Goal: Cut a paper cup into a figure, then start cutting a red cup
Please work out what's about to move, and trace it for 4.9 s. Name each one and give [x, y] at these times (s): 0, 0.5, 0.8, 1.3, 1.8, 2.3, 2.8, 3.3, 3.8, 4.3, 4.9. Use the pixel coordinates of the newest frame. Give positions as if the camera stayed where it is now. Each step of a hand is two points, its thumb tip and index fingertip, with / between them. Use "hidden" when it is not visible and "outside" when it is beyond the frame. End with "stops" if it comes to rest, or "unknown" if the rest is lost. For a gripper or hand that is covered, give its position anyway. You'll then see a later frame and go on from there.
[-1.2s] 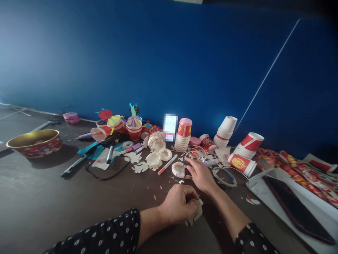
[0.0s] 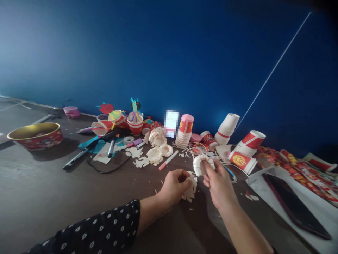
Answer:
round white paper head with curled fringe: [202, 164] [199, 164] [196, 166] [193, 166] [193, 166] [192, 166] [192, 166] [192, 166] [191, 166] [188, 165] [189, 164]
left hand: [193, 181]/[190, 181] [193, 178]/[191, 177] [192, 179]/[190, 178] [192, 179]/[191, 178] [192, 179]/[192, 178] [192, 178]/[192, 179] [192, 178]/[192, 179] [194, 178]/[192, 178] [193, 172]/[193, 175] stops
right hand: [203, 161]/[205, 164] [200, 165]/[200, 164] [198, 164]/[198, 166] [195, 164]/[196, 169] [195, 164]/[196, 168] [195, 165]/[195, 168] [195, 165]/[195, 168] [195, 165]/[196, 169] [193, 166]/[194, 169] [192, 166]/[192, 170] [193, 167]/[191, 173]

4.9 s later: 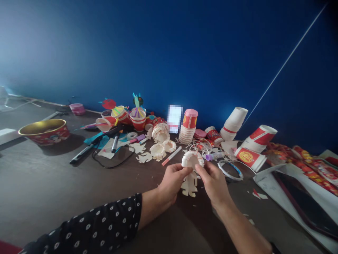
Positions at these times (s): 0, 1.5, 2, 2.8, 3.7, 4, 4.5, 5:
right hand: [196, 163]/[195, 169] [192, 165]/[190, 165] [192, 167]/[190, 167] [191, 167]/[187, 161] [193, 166]/[190, 168] [193, 164]/[189, 170] [193, 166]/[191, 169] [191, 167]/[188, 168]

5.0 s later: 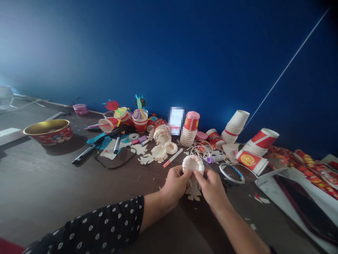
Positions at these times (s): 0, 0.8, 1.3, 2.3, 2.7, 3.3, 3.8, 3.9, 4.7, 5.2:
left hand: [195, 169]/[194, 175] [195, 168]/[195, 173] [198, 172]/[197, 176] [198, 172]/[196, 175] [197, 171]/[195, 174] [196, 169]/[195, 172] [193, 169]/[193, 172] [194, 169]/[193, 173] [189, 157]/[188, 159] [155, 149]/[157, 144]
right hand: [193, 169]/[190, 170] [193, 169]/[189, 166] [198, 169]/[196, 173] [196, 166]/[194, 171] [195, 168]/[193, 166] [194, 169]/[192, 171] [194, 170]/[191, 173] [194, 170]/[191, 171] [199, 167]/[195, 169] [199, 167]/[198, 174]

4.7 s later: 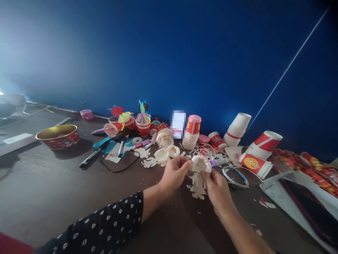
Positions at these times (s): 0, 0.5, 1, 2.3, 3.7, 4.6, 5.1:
round white paper head with curled fringe: [200, 165] [200, 165] [199, 165] [198, 166] [201, 164] [194, 163] [197, 165]
white paper figure with curly hair: [157, 157] [161, 156] [162, 151] [165, 143] [162, 141] [159, 143] [159, 143]
left hand: [191, 161]/[191, 162] [158, 153]/[160, 147] [160, 149]/[160, 148] [165, 141]/[163, 141] [172, 150]/[169, 145] [196, 166]/[195, 170] [197, 168]/[197, 174]

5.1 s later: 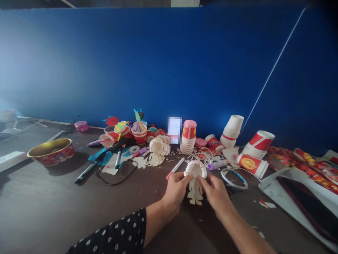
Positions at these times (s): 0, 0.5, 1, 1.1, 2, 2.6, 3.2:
white paper cutout body: [195, 193] [194, 193] [194, 194] [194, 194] [193, 197] [197, 200] [195, 199]
left hand: [195, 173]/[195, 180] [197, 176]/[197, 181] [197, 177]/[196, 182] [197, 177]/[196, 182] [192, 170]/[190, 169] stops

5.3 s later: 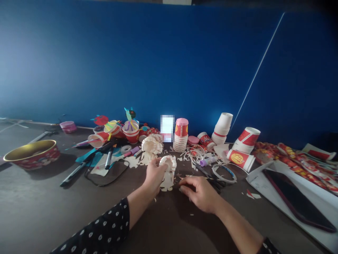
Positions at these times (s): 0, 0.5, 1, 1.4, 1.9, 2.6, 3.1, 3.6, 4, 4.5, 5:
white paper cutout body: [167, 181] [164, 170] [175, 176] [182, 186] [188, 205] stops
round white paper head with curled fringe: [168, 164] [161, 156] [169, 162] [177, 170] [187, 186] stops
white marker with pink cap: hidden [173, 170] [182, 170] [196, 163] [199, 167] [199, 170] [201, 168] [203, 169] [201, 169] [197, 171] [199, 168]
left hand: [169, 166]/[166, 160] [163, 158]/[158, 151] [169, 158]/[165, 156] [178, 165]/[174, 166] [180, 173]/[182, 165] [189, 177]/[187, 178] [189, 177]/[187, 177] [188, 178]/[188, 175] [186, 176]/[187, 175] [189, 181]/[188, 180] [190, 180]/[187, 178]
right hand: [183, 184]/[177, 185] [182, 182]/[171, 173] [183, 181]/[182, 186] [198, 166]/[195, 167] [206, 160]/[208, 163] [196, 165]/[196, 175] [200, 162]/[199, 171] [196, 165]/[198, 175] [198, 164]/[195, 172] [201, 163]/[196, 171] [201, 163]/[195, 170]

